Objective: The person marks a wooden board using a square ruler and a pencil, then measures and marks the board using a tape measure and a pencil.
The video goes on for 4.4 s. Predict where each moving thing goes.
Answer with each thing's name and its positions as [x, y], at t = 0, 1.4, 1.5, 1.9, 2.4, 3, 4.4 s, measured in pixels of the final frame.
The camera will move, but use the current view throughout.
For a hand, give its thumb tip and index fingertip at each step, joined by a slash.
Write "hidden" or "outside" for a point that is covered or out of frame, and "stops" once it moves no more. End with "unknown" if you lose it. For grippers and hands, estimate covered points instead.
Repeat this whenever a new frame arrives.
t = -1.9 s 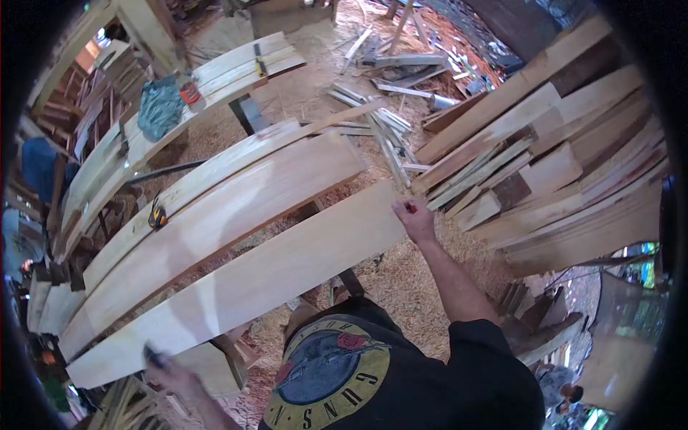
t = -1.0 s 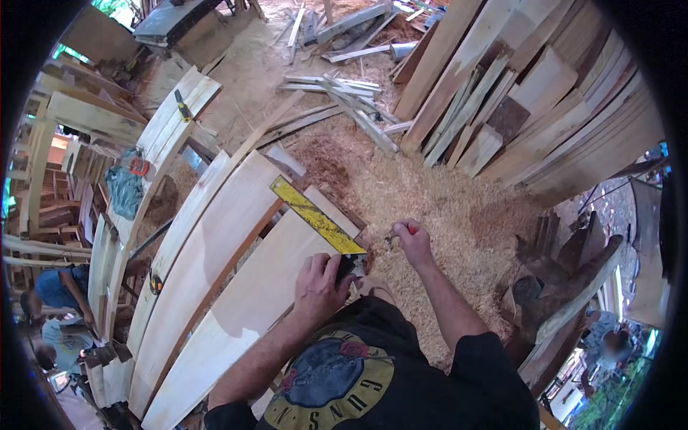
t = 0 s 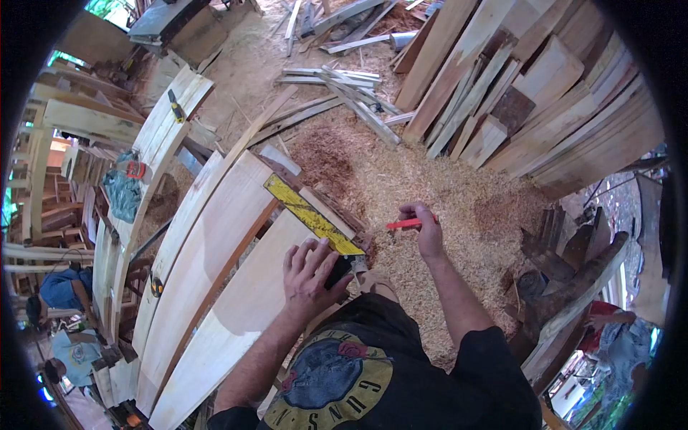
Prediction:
red carpenter pencil: [406, 224] [344, 203] [344, 198] [347, 197] [340, 198] [331, 200] [383, 254]
right hand: [417, 206]/[402, 207] [332, 203]/[326, 189] [332, 200]/[326, 187] [334, 200]/[328, 190] [329, 200]/[323, 188] [316, 200]/[309, 189] [370, 250]/[362, 236]

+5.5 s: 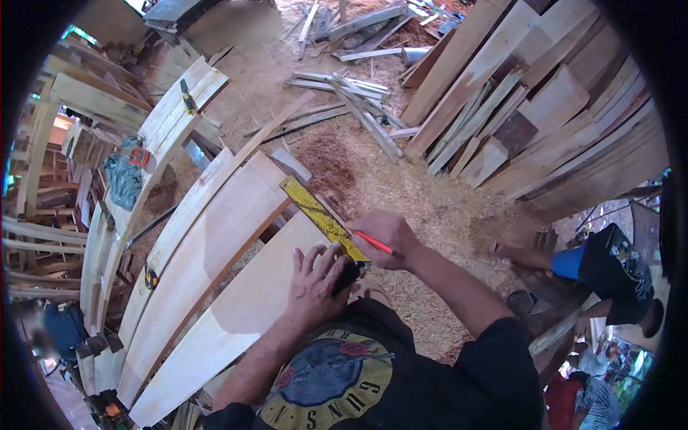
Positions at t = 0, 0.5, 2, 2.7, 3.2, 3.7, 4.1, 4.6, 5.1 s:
yellow try square with black handle: [326, 224] [328, 223] [305, 235] [198, 266] [199, 239] stops
red carpenter pencil: [373, 242] [421, 257] [369, 263] [217, 233] [211, 200] [231, 185] [240, 154] [243, 153] [211, 140]
black and yellow tape measure: [151, 279] [151, 279] [151, 279] [149, 281] [153, 274] [169, 294] stops
long thin wooden strip: [183, 224] [183, 224] [183, 224] [183, 224] [183, 224] [183, 224] [165, 258] [161, 272] [133, 310]
left hand: [350, 289]/[347, 257] [348, 289]/[347, 259] [232, 299]/[223, 290] [151, 290]/[143, 287] [157, 276]/[147, 270] [171, 298]/[158, 285] [172, 312]/[151, 305] [198, 362]/[190, 357] [170, 346]/[169, 340]
right hand: [357, 239]/[351, 226] [407, 262]/[410, 266] [350, 272]/[352, 277] [218, 257]/[227, 258] [213, 218]/[224, 215] [228, 196]/[237, 191] [247, 160]/[249, 151] [243, 155]/[244, 144] [221, 141]/[221, 137]

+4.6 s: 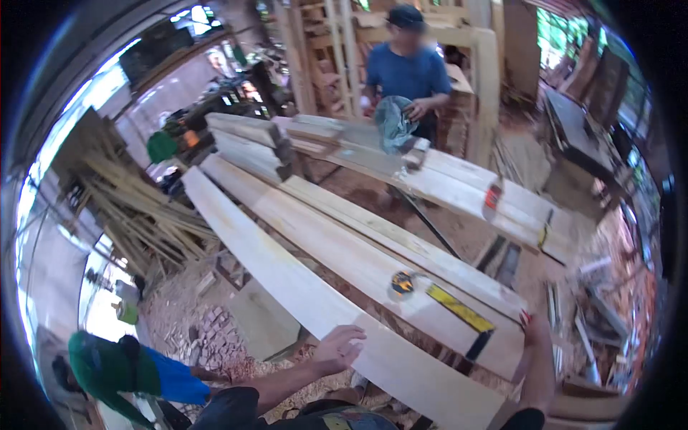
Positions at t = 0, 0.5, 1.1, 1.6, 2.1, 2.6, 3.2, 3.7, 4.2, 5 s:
red carpenter pencil: [525, 318] [554, 318] [566, 339] [556, 381] [514, 413] [474, 407] outside outside outside outside
long thin wooden strip: [403, 254] [378, 242] [374, 246] [357, 265] [328, 309] [395, 353] [395, 347] [392, 343] [398, 354] [389, 351]
left hand: [360, 347]/[363, 337] [362, 304]/[362, 297] [362, 229]/[372, 237] [364, 255]/[363, 263] [327, 313]/[323, 315] [382, 366]/[397, 349] [383, 363]/[399, 352] [386, 363]/[396, 352] [374, 357]/[386, 347] [337, 331]/[346, 321]
right hand: [524, 320]/[530, 316] [554, 328]/[557, 326] [564, 355]/[568, 343] [545, 386]/[552, 375] [503, 420]/[513, 414] [473, 417]/[484, 405] outside outside outside outside

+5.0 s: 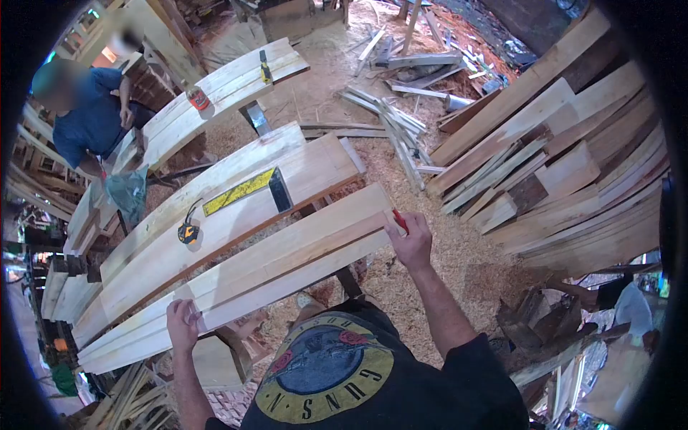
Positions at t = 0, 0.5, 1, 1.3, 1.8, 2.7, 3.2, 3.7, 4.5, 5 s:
yellow try square with black handle: [245, 188] [245, 188] [245, 188] [245, 189] [311, 212] [331, 210] [331, 208] [330, 208] [313, 217] [314, 216]
red carpenter pencil: [400, 221] [403, 209] [408, 207] [409, 204] [405, 206] [407, 206] [400, 220] [382, 224] [379, 225] [358, 239]
left hand: [196, 315]/[188, 302] [200, 312]/[191, 297] [260, 216]/[249, 214] [296, 193]/[268, 195] [322, 272]/[314, 251] [337, 263]/[346, 241] [338, 262]/[346, 238] [341, 261]/[345, 238] [322, 269]/[324, 248] [321, 269]/[325, 246]
right hand: [390, 226]/[398, 217] [390, 218]/[399, 217] [388, 215]/[398, 216] [388, 216]/[397, 215] [387, 217]/[398, 217] [394, 215]/[401, 214] [385, 211]/[377, 215] [367, 222]/[365, 216] [364, 223]/[360, 216] [342, 237]/[339, 229]

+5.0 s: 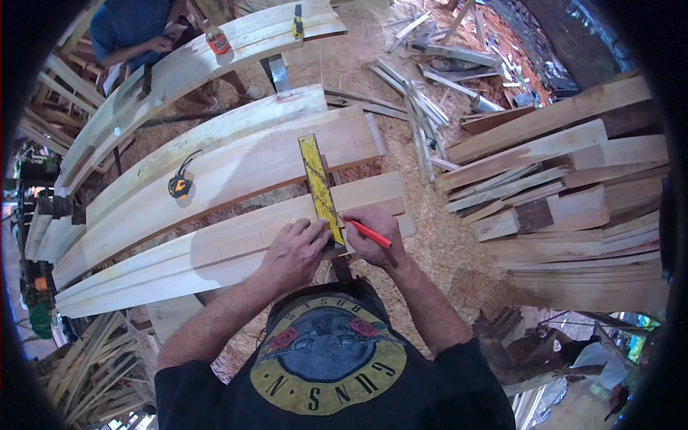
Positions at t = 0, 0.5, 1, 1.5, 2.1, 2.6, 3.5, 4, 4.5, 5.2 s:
red carpenter pencil: [367, 232] [364, 233] [373, 234] [372, 247] [363, 234] [368, 243] [363, 233] [403, 210] [397, 211] [397, 211]
right hand: [350, 225]/[349, 216] [347, 225]/[345, 216] [356, 227]/[354, 221] [351, 238]/[351, 231] [346, 224]/[345, 219] [348, 233]/[348, 229] [345, 223]/[344, 219] [382, 205]/[376, 203] [382, 200]/[374, 196] [381, 201]/[375, 197]

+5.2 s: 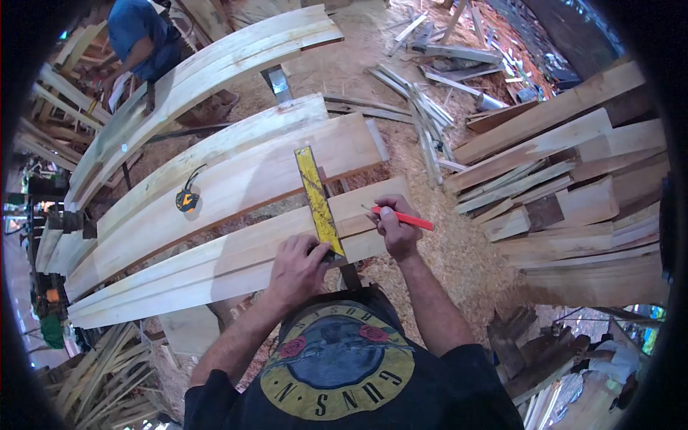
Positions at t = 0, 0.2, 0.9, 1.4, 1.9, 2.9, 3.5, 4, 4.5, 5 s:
yellow try square with black handle: [318, 205] [300, 215] [300, 216] [301, 216] [287, 215] [282, 170] stops
red carpenter pencil: [401, 217] [400, 217] [400, 217] [399, 218] [400, 220] [402, 219] [418, 208] [347, 262] [386, 215] [362, 211]
black and yellow tape measure: [187, 200] [187, 200] [187, 200] [187, 200] [187, 200] [192, 191] [229, 234] [317, 294] [227, 268] [240, 256]
left hand: [324, 266]/[329, 246] [306, 276]/[308, 256] [305, 251]/[285, 231] [307, 208]/[281, 191] [275, 202]/[281, 194] [204, 191]/[197, 172] [240, 238]/[234, 219] [326, 300]/[319, 279] [241, 274]/[235, 260] [250, 254]/[248, 251]
right hand: [384, 208]/[378, 203] [383, 208]/[376, 204] [384, 207]/[377, 203] [383, 209]/[377, 204] [384, 210]/[377, 206] [387, 207]/[380, 204] [408, 202]/[392, 192] [327, 283]/[329, 282] [367, 229]/[371, 234] [353, 222]/[362, 223]

